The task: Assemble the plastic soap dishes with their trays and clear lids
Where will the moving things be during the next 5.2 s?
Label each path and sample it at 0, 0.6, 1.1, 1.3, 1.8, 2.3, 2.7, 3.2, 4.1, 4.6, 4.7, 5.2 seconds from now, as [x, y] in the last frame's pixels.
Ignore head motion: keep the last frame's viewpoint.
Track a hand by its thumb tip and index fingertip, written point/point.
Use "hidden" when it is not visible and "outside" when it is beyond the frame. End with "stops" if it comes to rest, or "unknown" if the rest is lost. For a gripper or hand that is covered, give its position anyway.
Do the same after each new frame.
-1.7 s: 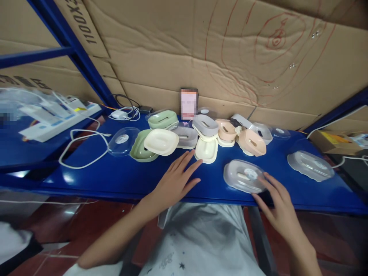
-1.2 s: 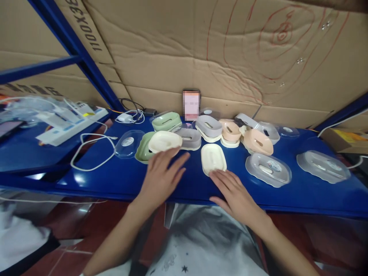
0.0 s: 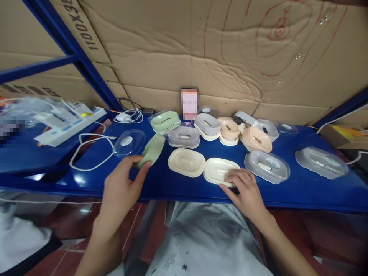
cream soap tray: [186, 162] [186, 161] [175, 158] [175, 158] [175, 158] [175, 158] [175, 158] [175, 158] [175, 158] [173, 157] [174, 158] [186, 164]
green soap dish: [151, 151] [227, 168] [219, 169] [217, 171] [216, 173] [221, 173] [219, 171] [215, 174] [220, 173] [318, 189] [314, 185] [305, 174]
clear lid with sticker: [185, 125] [185, 125] [185, 125] [185, 125] [185, 125] [218, 164] [218, 168] [215, 171] [220, 170] [321, 186] [317, 182] [307, 170]
left hand: [149, 163]/[147, 162] [194, 174]/[195, 172] [204, 186]/[213, 172] [204, 185]/[210, 178] [183, 147]/[179, 131] [202, 176]/[214, 162] [210, 183]/[218, 170] [207, 185]/[214, 168] [208, 187]/[214, 165] [202, 171]/[205, 167] [200, 169]/[202, 166] [199, 175]/[204, 168]
right hand: [223, 185]/[225, 181] [230, 185]/[230, 169] [226, 184]/[219, 174] [222, 189]/[216, 178] [222, 189]/[215, 178] [225, 187]/[234, 164] [224, 186]/[222, 168] [224, 189]/[221, 172] [231, 188]/[230, 173] [312, 198]/[340, 189] [308, 195]/[329, 185] [231, 186]/[225, 171]

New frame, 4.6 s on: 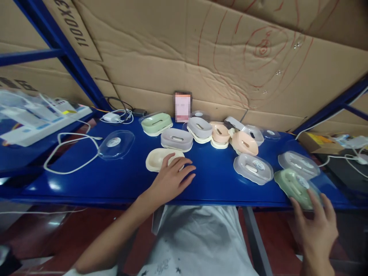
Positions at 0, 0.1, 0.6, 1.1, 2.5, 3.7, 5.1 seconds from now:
cream soap tray: [164, 159] [165, 160] [177, 166] [193, 175] hidden hidden hidden
green soap dish: [297, 189] [293, 185] [285, 174] stops
clear lid with sticker: [299, 186] [295, 182] [287, 171] stops
gray soap dish: [177, 139] [177, 139] [177, 139] [176, 139] [193, 173] [188, 174] [180, 174]
clear lid with sticker: [116, 144] [116, 144] [116, 144] [116, 144] [116, 144] [179, 164] [180, 170]
left hand: [193, 173]/[196, 169] [191, 171]/[193, 168] [190, 177]/[195, 171] [193, 190]/[199, 182] [182, 185]/[185, 177] [156, 178]/[167, 163] [174, 185]/[175, 171]
right hand: [292, 197]/[314, 188] [289, 195]/[305, 184] [220, 188]/[215, 174] [182, 146]/[181, 140] [199, 193]/[196, 184] [204, 191]/[209, 167] [202, 192]/[196, 174]

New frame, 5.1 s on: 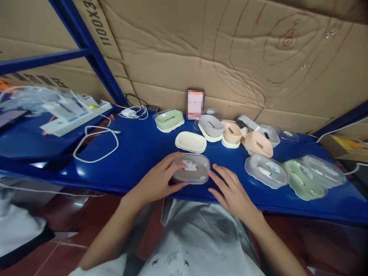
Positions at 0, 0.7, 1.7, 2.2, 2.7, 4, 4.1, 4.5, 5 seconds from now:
gray soap dish: [191, 169] [140, 147] stops
clear lid with sticker: [191, 166] [140, 144] stops
cream soap tray: [191, 142] [192, 141] [198, 162] hidden hidden hidden hidden hidden hidden
gray soap dish: [211, 125] [211, 125] [198, 151] [204, 157] [204, 163] [203, 164] [204, 165] [179, 166] [145, 154]
clear lid with sticker: [212, 113] [212, 113] [212, 113] [212, 113] [208, 112] [204, 162] [205, 162] [179, 163] [144, 151]
cream soap tray: [212, 137] [212, 137] [212, 137] [212, 137] [212, 137] [212, 137] [212, 137] [212, 137] [200, 151]
left hand: [184, 180]/[186, 167] [183, 154]/[189, 147] [194, 159]/[199, 145] [197, 169]/[203, 164] [197, 175]/[206, 163] [200, 179]/[213, 154] [201, 179]/[213, 154] [174, 178]/[181, 155] [169, 167]/[177, 150]
right hand: [212, 189]/[207, 171] [213, 147]/[210, 137] [203, 161]/[201, 155] [208, 175]/[207, 167] [215, 118]/[214, 106] [212, 182]/[205, 164] [212, 182]/[205, 164] [217, 167]/[212, 147] [209, 161]/[203, 160]

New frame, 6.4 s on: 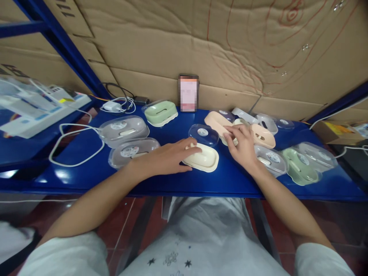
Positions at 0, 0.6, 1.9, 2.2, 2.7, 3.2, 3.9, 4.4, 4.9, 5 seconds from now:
gray soap dish: [134, 153] [134, 153] [134, 153] [134, 153] [134, 153] [131, 157] [102, 158] stops
clear lid with sticker: [132, 151] [132, 151] [132, 151] [132, 151] [132, 151] [128, 153] [97, 156] stops
cream soap tray: [201, 157] [197, 168] hidden hidden hidden hidden hidden hidden hidden hidden
peach soap dish: [219, 123] [199, 155] [193, 151] [194, 152] [192, 154] [186, 152] [157, 145] [165, 157] [146, 141] [147, 140]
clear lid with sticker: [204, 135] [204, 135] [196, 145] [195, 148] [193, 150] [186, 149] [156, 142] [165, 154] [145, 137] [146, 136]
green soap dish on cream tray: [161, 113] [161, 113] [161, 113] [161, 113] [161, 113] [161, 113] [166, 111] [177, 118] [190, 127] [197, 131]
left hand: [189, 165]/[202, 152] [192, 169]/[202, 153] [189, 163]/[195, 136] [189, 164]/[192, 141] [186, 166]/[197, 138] [152, 160]/[155, 149] [168, 122]/[168, 115] unknown
right hand: [225, 135]/[222, 129] [203, 171]/[195, 163] [205, 158]/[197, 149] [207, 161]/[194, 155] [205, 164]/[191, 157] [199, 162]/[185, 157] [190, 150]/[174, 142] [201, 146]/[192, 132] [202, 141]/[197, 127] [204, 141]/[200, 132]

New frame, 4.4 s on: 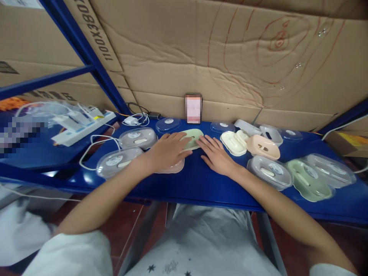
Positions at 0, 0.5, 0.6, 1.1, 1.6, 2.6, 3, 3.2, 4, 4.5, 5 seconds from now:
gray soap dish: [120, 163] [120, 163] [120, 163] [120, 163] [120, 163] [120, 163] [120, 163] [120, 163] [120, 163] [122, 161] [143, 150]
clear lid with sticker: [117, 161] [117, 161] [117, 161] [117, 161] [117, 161] [117, 161] [117, 161] [117, 161] [117, 161] [120, 158] [142, 147]
peach soap dish: [170, 165] [155, 150] [155, 149] [177, 131] stops
clear lid with sticker: [170, 162] [154, 147] [155, 146] [177, 128] stops
green soap dish on cream tray: [182, 130] [193, 138] [199, 141] [209, 147] [202, 160] [205, 161] [205, 160] [206, 160] [207, 161] [175, 176] [181, 150]
clear lid with sticker: [169, 124] [169, 124] [169, 124] [169, 124] [170, 124] [205, 156] [205, 156] [206, 157] [207, 157] [175, 173] [181, 147]
right hand: [203, 155]/[195, 142] [204, 151]/[200, 138] [206, 151]/[203, 142] [213, 154]/[209, 152] [205, 167]/[202, 165] [214, 173]/[210, 149] [215, 172]/[211, 149] [215, 172]/[211, 150] [214, 173]/[208, 155] [189, 185]/[179, 167] [213, 149]/[221, 134]

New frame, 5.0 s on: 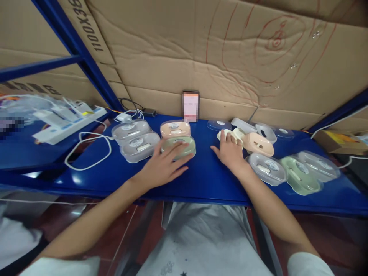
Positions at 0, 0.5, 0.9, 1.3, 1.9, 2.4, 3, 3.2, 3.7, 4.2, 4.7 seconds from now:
cream soap tray: [228, 138] [216, 160] [211, 161] [207, 164] hidden hidden hidden hidden hidden hidden hidden
peach soap dish: [259, 144] [260, 145] [242, 139] [210, 152] [209, 157] [210, 160] [209, 164] [207, 168] [211, 163] [208, 161] [209, 145]
clear lid with sticker: [220, 125] [220, 125] [220, 125] [220, 125] [220, 125] [220, 125] [206, 131] [198, 147] [205, 161] [200, 159] [205, 143]
cream soap tray: [240, 136] [240, 136] [240, 136] [240, 136] [240, 136] [225, 140] [223, 147] stops
left hand: [183, 165]/[193, 155] [211, 169]/[213, 163] [211, 172]/[211, 154] [207, 170]/[213, 143] [198, 165]/[197, 159] [204, 170]/[200, 165] [205, 165]/[209, 155] [205, 173]/[212, 152] [206, 176]/[213, 164] [203, 175]/[210, 163] [205, 156]/[208, 147]
right hand: [210, 147]/[218, 132] [238, 141]/[239, 133] [234, 146]/[232, 141] [211, 166]/[203, 154] [217, 172]/[211, 162] [219, 147]/[213, 141] [214, 132]/[212, 128] [218, 150]/[212, 143] [223, 173]/[215, 159] [221, 173]/[213, 157] [242, 136]/[238, 127]

